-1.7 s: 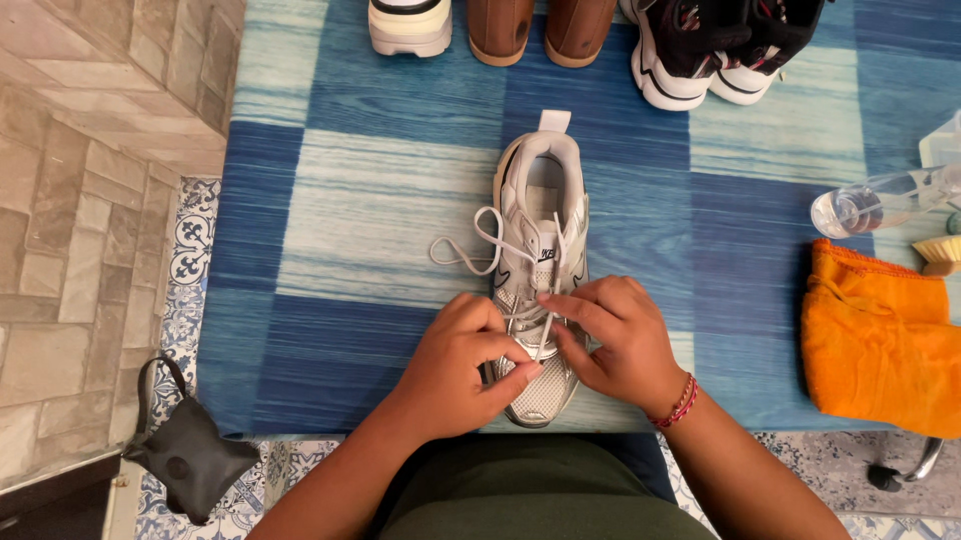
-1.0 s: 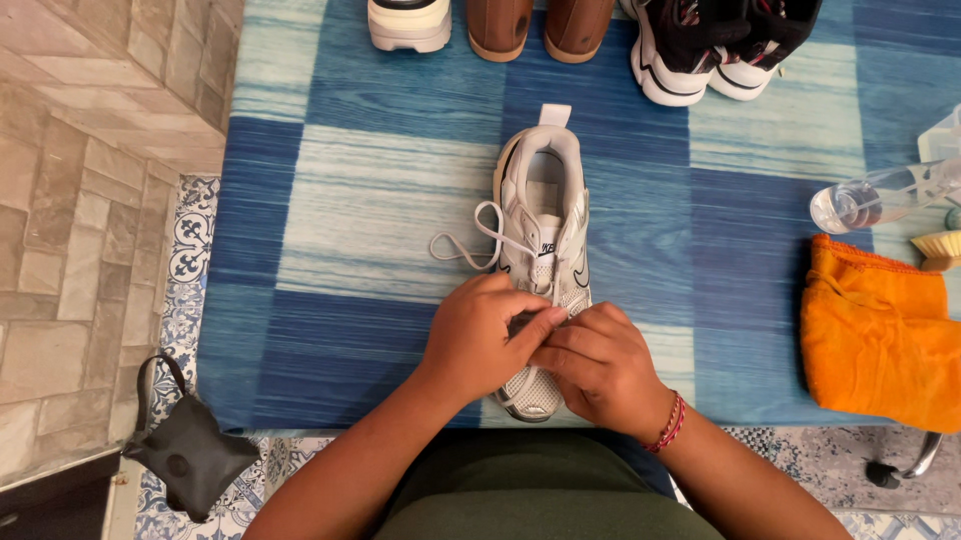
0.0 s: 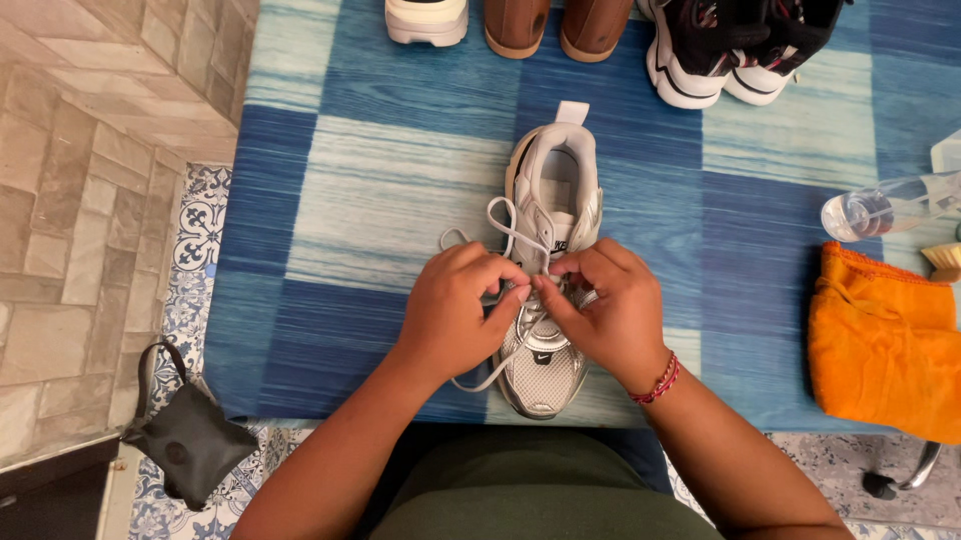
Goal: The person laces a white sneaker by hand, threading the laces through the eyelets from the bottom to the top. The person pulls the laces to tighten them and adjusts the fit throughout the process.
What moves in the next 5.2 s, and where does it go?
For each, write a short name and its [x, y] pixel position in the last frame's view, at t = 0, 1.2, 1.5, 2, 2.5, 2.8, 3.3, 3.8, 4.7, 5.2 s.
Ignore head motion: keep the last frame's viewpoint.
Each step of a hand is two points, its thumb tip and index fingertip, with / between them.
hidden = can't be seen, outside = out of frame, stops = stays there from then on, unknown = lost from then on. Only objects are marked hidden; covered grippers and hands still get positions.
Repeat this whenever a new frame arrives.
white shoelace: [533, 293] [543, 272] [545, 271] [549, 284] [550, 285] [548, 301] [543, 307] [543, 310] [548, 300] [546, 333]
left hand: [523, 295]/[520, 288] [546, 290]/[539, 298] [541, 292]/[538, 303] [530, 299]/[533, 308] [551, 298]/[541, 301] [556, 341]/[544, 344] [538, 295]/[531, 303] [545, 340]/[534, 346] [549, 314]/[537, 318] [551, 366]/[533, 372]
right hand: [539, 278]/[554, 272] [553, 282]/[554, 270] [552, 279]/[542, 279] [567, 294]/[548, 296] [563, 316]/[542, 341] [563, 291]/[550, 285] [551, 318]/[536, 331] [558, 312]/[547, 305] [542, 355]/[525, 368] [549, 305]/[537, 298]

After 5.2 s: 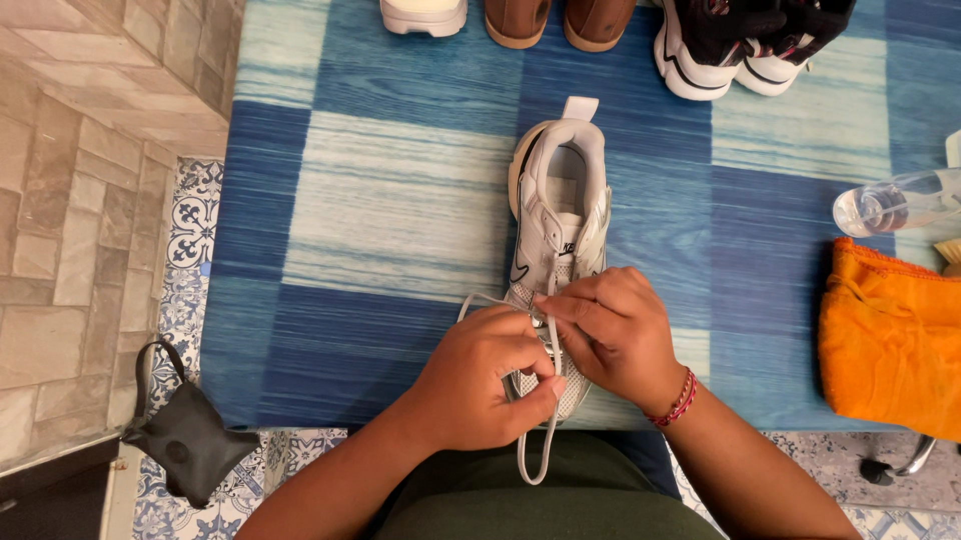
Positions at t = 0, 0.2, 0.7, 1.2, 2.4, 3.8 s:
white shoelace: [553, 342] [552, 339] [572, 333] [574, 316] [562, 320] [553, 310]
left hand: [559, 377]/[540, 383] [551, 329]/[530, 340] [536, 302]/[536, 293] [554, 300]/[555, 278] [539, 283]/[541, 270] [566, 306]/[548, 285]
right hand: [555, 311]/[543, 305] [554, 328]/[545, 331] [641, 296]/[631, 295] [644, 277]/[625, 264] [585, 290]/[570, 279] [555, 284]/[553, 289]

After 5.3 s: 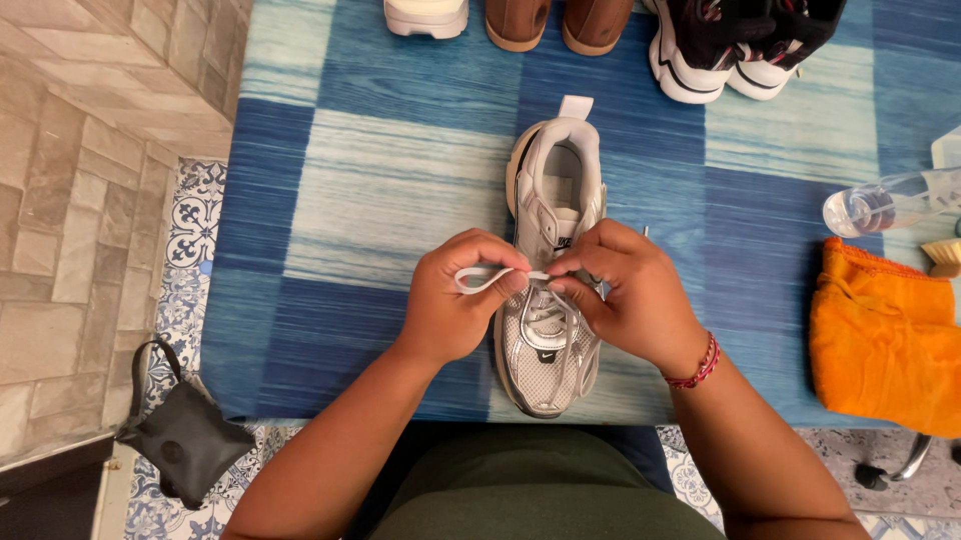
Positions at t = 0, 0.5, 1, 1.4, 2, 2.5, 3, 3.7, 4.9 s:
white shoelace: [538, 285] [533, 283] [538, 278] [533, 269] [540, 282] [541, 283] [533, 279] [559, 296] [572, 292]
left hand: [533, 272]/[523, 269] [558, 288]/[540, 268] [536, 267]/[531, 266] [556, 288]/[542, 258] [546, 268]/[540, 267] [520, 253]/[523, 259] [463, 230]/[422, 215] [546, 302]/[553, 275] [551, 313]/[559, 284]
right hand: [550, 277]/[551, 272] [542, 271]/[546, 278] [553, 276]/[557, 270] [545, 272]/[552, 266] [565, 271]/[567, 268] [566, 285]/[569, 280] [561, 292]/[566, 281] [571, 288]/[579, 283] [572, 295]/[586, 280]

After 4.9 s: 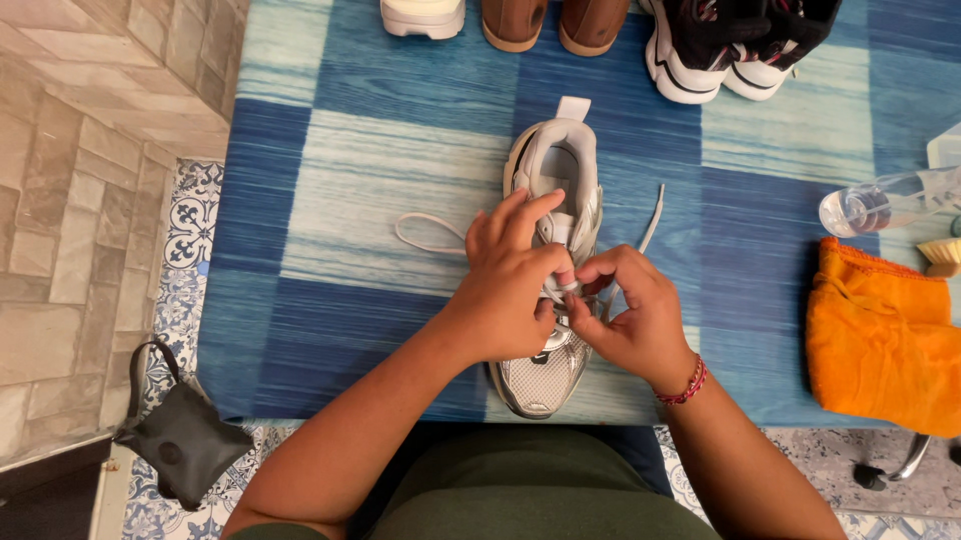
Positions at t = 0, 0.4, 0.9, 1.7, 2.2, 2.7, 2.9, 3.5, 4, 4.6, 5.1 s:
white shoelace: [568, 293] [566, 292] [565, 290] [576, 288] [577, 286] [580, 285] [581, 286] [593, 276] [601, 279] [587, 277] [592, 269]
left hand: [547, 313]/[555, 285] [548, 306]/[556, 284] [553, 306]/[555, 275] [570, 287]/[560, 270] [578, 285]/[560, 270] [569, 282]/[554, 274] [570, 284]/[555, 276] [579, 280]/[566, 271] [596, 273]/[577, 280] [563, 283]/[540, 276] [563, 283]/[538, 275]
right hand: [567, 295]/[582, 280] [562, 289]/[575, 282] [577, 291]/[584, 288] [593, 287]/[592, 293] [591, 281]/[596, 289] [607, 287]/[606, 299] [616, 292]/[608, 299] [638, 272]/[617, 293] [568, 287]/[576, 277] [627, 252]/[625, 253] [704, 248]/[699, 245]

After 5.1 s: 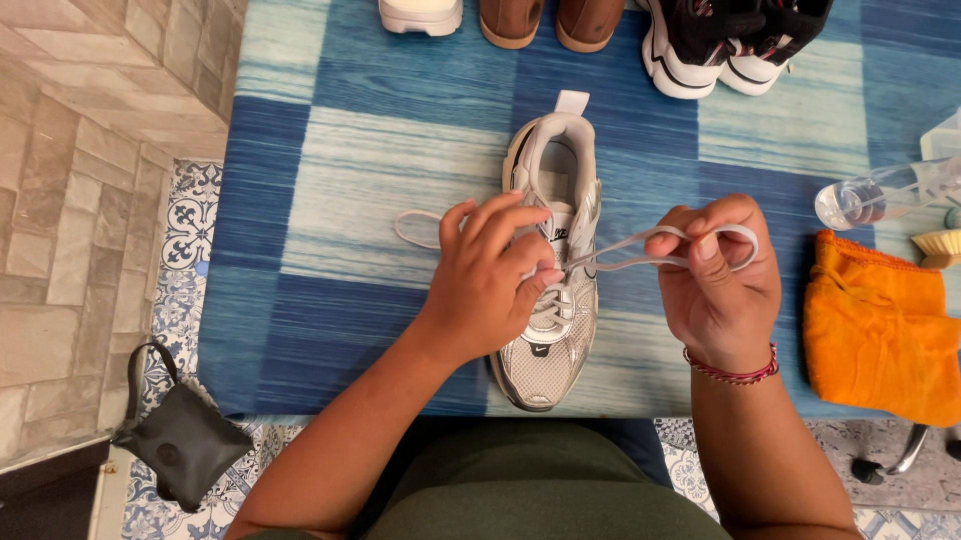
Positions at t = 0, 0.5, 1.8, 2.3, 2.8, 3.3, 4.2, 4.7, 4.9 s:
white shoelace: [593, 262] [599, 267] [597, 284] [592, 280] [559, 297] [555, 298] [551, 302] [559, 305] [546, 301]
left hand: [565, 276]/[540, 269] [581, 263]/[576, 257] [560, 294]/[544, 282] [563, 283]/[546, 286] [560, 284]/[543, 292] [576, 303]/[533, 302] [576, 326]/[530, 307] [565, 302]/[538, 299] [532, 328]/[510, 321]
right hand: [704, 240]/[700, 237] [735, 286]/[738, 260] [649, 231]/[661, 227] [621, 250]/[630, 223] [567, 279]/[558, 263] stops

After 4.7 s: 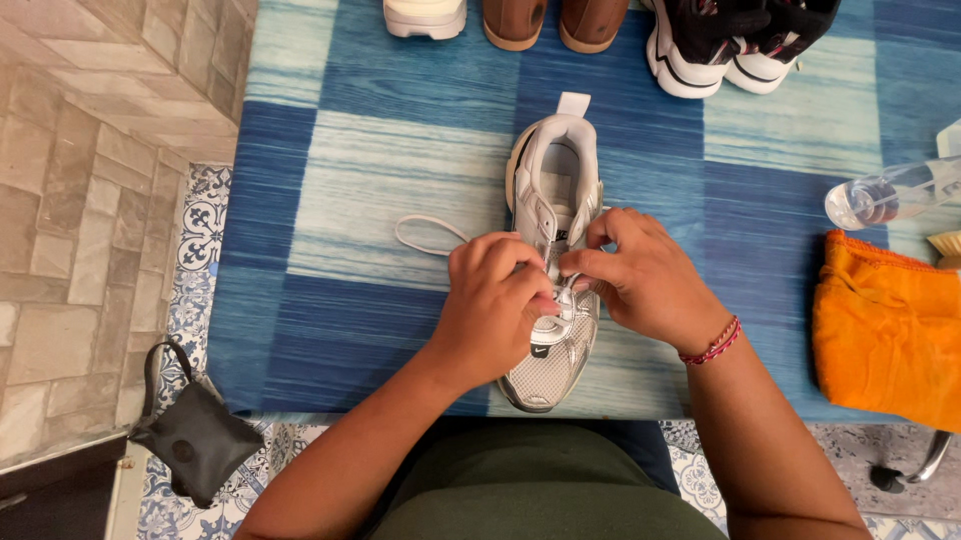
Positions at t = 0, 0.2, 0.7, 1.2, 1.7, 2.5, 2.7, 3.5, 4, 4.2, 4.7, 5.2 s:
white shoelace: [559, 305] [545, 300] [550, 300] [562, 299] [547, 302] [559, 299] [554, 302] [560, 290] [552, 296] [539, 297] [548, 298] [556, 294]
left hand: [564, 302]/[538, 299] [531, 327]/[510, 320] [577, 314]/[547, 288] [563, 317]/[541, 313] [565, 325]/[530, 301] [558, 293]/[550, 297] [550, 321]/[534, 322] [577, 306]/[553, 289] [562, 308]/[545, 319] [524, 343]/[505, 345] [570, 320]/[539, 288] [563, 288]/[549, 303]
right hand: [569, 284]/[563, 269] [569, 284]/[563, 268] [567, 283]/[561, 267] [573, 285]/[556, 263] [572, 287]/[555, 263] [578, 284]/[561, 246] stops

